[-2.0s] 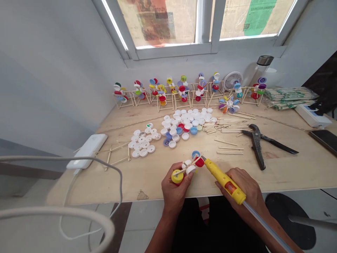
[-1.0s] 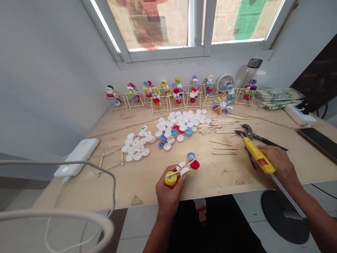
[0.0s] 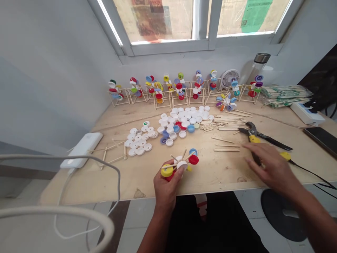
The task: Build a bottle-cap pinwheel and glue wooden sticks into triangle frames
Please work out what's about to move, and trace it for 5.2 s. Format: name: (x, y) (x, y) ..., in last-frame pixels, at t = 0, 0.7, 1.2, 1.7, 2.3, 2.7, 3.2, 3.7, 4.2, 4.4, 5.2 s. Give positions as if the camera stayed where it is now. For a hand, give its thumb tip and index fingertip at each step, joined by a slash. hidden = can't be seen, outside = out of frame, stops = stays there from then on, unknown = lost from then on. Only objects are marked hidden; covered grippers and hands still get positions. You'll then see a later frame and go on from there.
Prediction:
bottle-cap pinwheel with stick spokes: (181, 164) (177, 166) (180, 167) (181, 168) (182, 169) (183, 172) (188, 173) (182, 169) (174, 165) (174, 163) (169, 161)
light blue bottle cap: (193, 152) (196, 150) (195, 155) (193, 159) (193, 161) (196, 166) (203, 172) (195, 170) (187, 168) (184, 167) (182, 164)
left hand: (181, 168)/(175, 160) (178, 169)/(173, 161) (181, 170)/(177, 163) (182, 171)/(178, 164) (183, 173)/(179, 165) (186, 176)/(183, 167) (192, 180)/(186, 156) (182, 174)/(182, 163) (176, 169)/(177, 159) (174, 165)/(175, 159) (168, 162)/(167, 159)
right hand: (247, 159)/(242, 146) (198, 154)/(196, 149) (198, 161)/(192, 152) (196, 165)/(189, 157) (196, 166)/(191, 159) (198, 170)/(191, 156) (192, 176)/(185, 163) (186, 168)/(183, 153) (178, 165)/(178, 150) (188, 151)/(185, 139) (190, 131)/(192, 128)

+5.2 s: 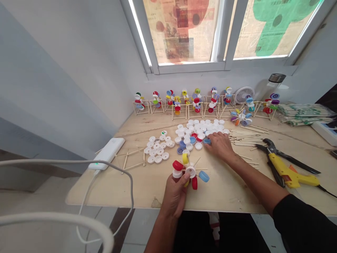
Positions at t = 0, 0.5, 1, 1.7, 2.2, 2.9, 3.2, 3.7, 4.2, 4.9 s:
yellow hot glue gun: (286, 173) (286, 173) (286, 173) (286, 173) (282, 169) (256, 204) (247, 202) (244, 200) (243, 199) (243, 195)
bottle-cap pinwheel with stick spokes: (190, 172) (189, 172) (188, 172) (193, 174) (203, 176) (202, 181) (201, 182) stops
light blue bottle cap: (204, 176) (202, 176) (202, 175) (208, 178) (218, 179) (214, 178) (213, 178) stops
light blue bottle cap: (207, 141) (207, 153) stops
white bottle cap: (199, 146) (199, 146) (199, 146) (214, 167) stops
left hand: (190, 173)/(187, 169) (188, 173)/(186, 170) (188, 174)/(186, 169) (194, 177)/(191, 171) (206, 178)/(200, 172) (209, 184)/(198, 175) (208, 186)/(198, 175) (207, 186)/(196, 177) stops
right hand: (207, 144)/(208, 141) (203, 154)/(203, 149) (198, 148)/(201, 145) (250, 168)/(246, 160) (295, 180)/(284, 164) (245, 207)/(247, 209) (239, 206)/(245, 213) (236, 205)/(244, 212) (235, 203)/(246, 214) (236, 201)/(245, 210)

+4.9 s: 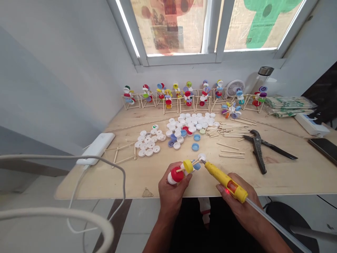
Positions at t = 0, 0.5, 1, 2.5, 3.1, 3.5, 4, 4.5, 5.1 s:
yellow hot glue gun: (225, 181) (220, 179) (269, 175) (261, 152) stops
bottle-cap pinwheel with stick spokes: (186, 171) (183, 163) (183, 162) (178, 164) (179, 164) (186, 166) (189, 169) (187, 170) (183, 169)
white bottle cap: (202, 157) (202, 157) (202, 157) (202, 157) (202, 156) (207, 156) (204, 162) (202, 162) (197, 162)
left hand: (191, 174)/(183, 166) (186, 166)/(182, 161) (185, 163)/(182, 160) (179, 164)/(176, 160) (181, 165)/(179, 160) (188, 168)/(185, 163) (192, 173)/(185, 164) (190, 174)/(185, 167) (185, 172)/(181, 167)
right hand: (219, 186)/(227, 194) (214, 184)/(218, 187) (242, 167)/(246, 157) (254, 165)/(249, 153) (203, 158)/(203, 156) (209, 163)/(204, 153) (205, 168)/(199, 158) (203, 168)/(197, 160) (200, 164)/(195, 154)

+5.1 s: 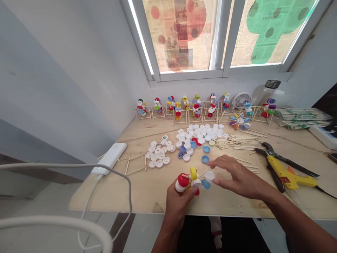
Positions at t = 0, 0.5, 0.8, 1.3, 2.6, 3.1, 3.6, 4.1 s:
yellow hot glue gun: (284, 174) (284, 174) (284, 174) (284, 174) (284, 174) (280, 171) (285, 172) (263, 210)
bottle-cap pinwheel with stick spokes: (195, 183) (187, 181) (186, 180) (187, 179) (195, 175) (200, 176) (197, 177) (203, 181)
light blue bottle cap: (206, 184) (199, 182) (198, 181) (199, 181) (208, 178) (212, 179) (209, 178) (214, 182)
white bottle cap: (210, 176) (201, 173) (199, 172) (200, 173) (210, 168) (215, 169) (211, 169) (219, 175)
red bottle cap: (199, 144) (199, 143) (199, 142) (200, 148) (216, 166) stops
left hand: (198, 186)/(193, 180) (189, 183)/(186, 179) (188, 182)/(185, 178) (187, 182)/(185, 178) (197, 178)/(193, 174) (202, 178)/(198, 174) (200, 180)/(195, 175) (206, 186)/(200, 178)
right hand: (214, 178)/(207, 167) (198, 146)/(199, 144) (197, 144)/(199, 142) (199, 150)/(200, 149) (236, 164)/(233, 163) (297, 182)/(285, 169) (294, 180)/(288, 174) (257, 213)/(254, 208)

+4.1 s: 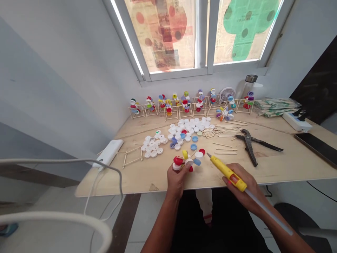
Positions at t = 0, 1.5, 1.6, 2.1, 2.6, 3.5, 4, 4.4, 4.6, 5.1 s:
yellow hot glue gun: (227, 173) (220, 178) (220, 177) (219, 175) (217, 175) (215, 173) (245, 158) (267, 148) (261, 151) (258, 151)
left hand: (190, 165)/(186, 161) (196, 167)/(189, 162) (195, 167)/(188, 162) (195, 166)/(188, 161) (194, 166)/(188, 162) (192, 167)/(187, 163) (190, 164)/(185, 161) (189, 164)/(184, 162) (186, 163)/(183, 161) (184, 161)/(182, 160)
right hand: (225, 178)/(224, 175) (220, 180)/(220, 182) (219, 179)/(219, 180) (217, 178)/(218, 179) (217, 179)/(217, 179) (215, 175)/(216, 176) unknown

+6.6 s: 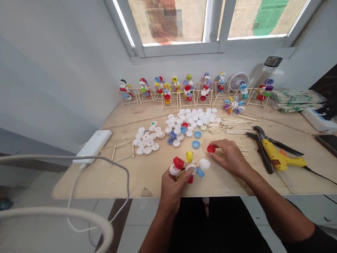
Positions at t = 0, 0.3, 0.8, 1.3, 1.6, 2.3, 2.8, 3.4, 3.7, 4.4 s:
bottle-cap pinwheel with stick spokes: (190, 169) (195, 170) (197, 172) (198, 173) (198, 173) (199, 173) (191, 168) (177, 153) (174, 150) (174, 153)
light blue bottle cap: (200, 172) (203, 175) (204, 178) (204, 179) (204, 180) (204, 182) (206, 177) (195, 155) (191, 152) (192, 153)
white bottle cap: (204, 164) (209, 167) (211, 171) (211, 173) (211, 174) (211, 175) (209, 166) (193, 143) (189, 141) (188, 143)
red bottle cap: (211, 148) (214, 155) (211, 161) (211, 164) (211, 164) (212, 166) (200, 154) (180, 136) (177, 136) (174, 138)
left hand: (192, 171)/(188, 166) (197, 173)/(191, 168) (200, 176)/(194, 169) (201, 176)/(195, 168) (201, 176)/(196, 168) (202, 177)/(197, 170) (192, 168)/(192, 163) (175, 152)/(177, 150) (175, 152)/(173, 147) (174, 154)/(173, 151)
right hand: (211, 153)/(209, 149) (216, 163)/(209, 154) (212, 168)/(206, 160) (210, 171)/(206, 164) (211, 171)/(206, 165) (211, 172)/(206, 165) (219, 169)/(206, 143) (181, 185)/(175, 178) (211, 195)/(208, 205) unknown

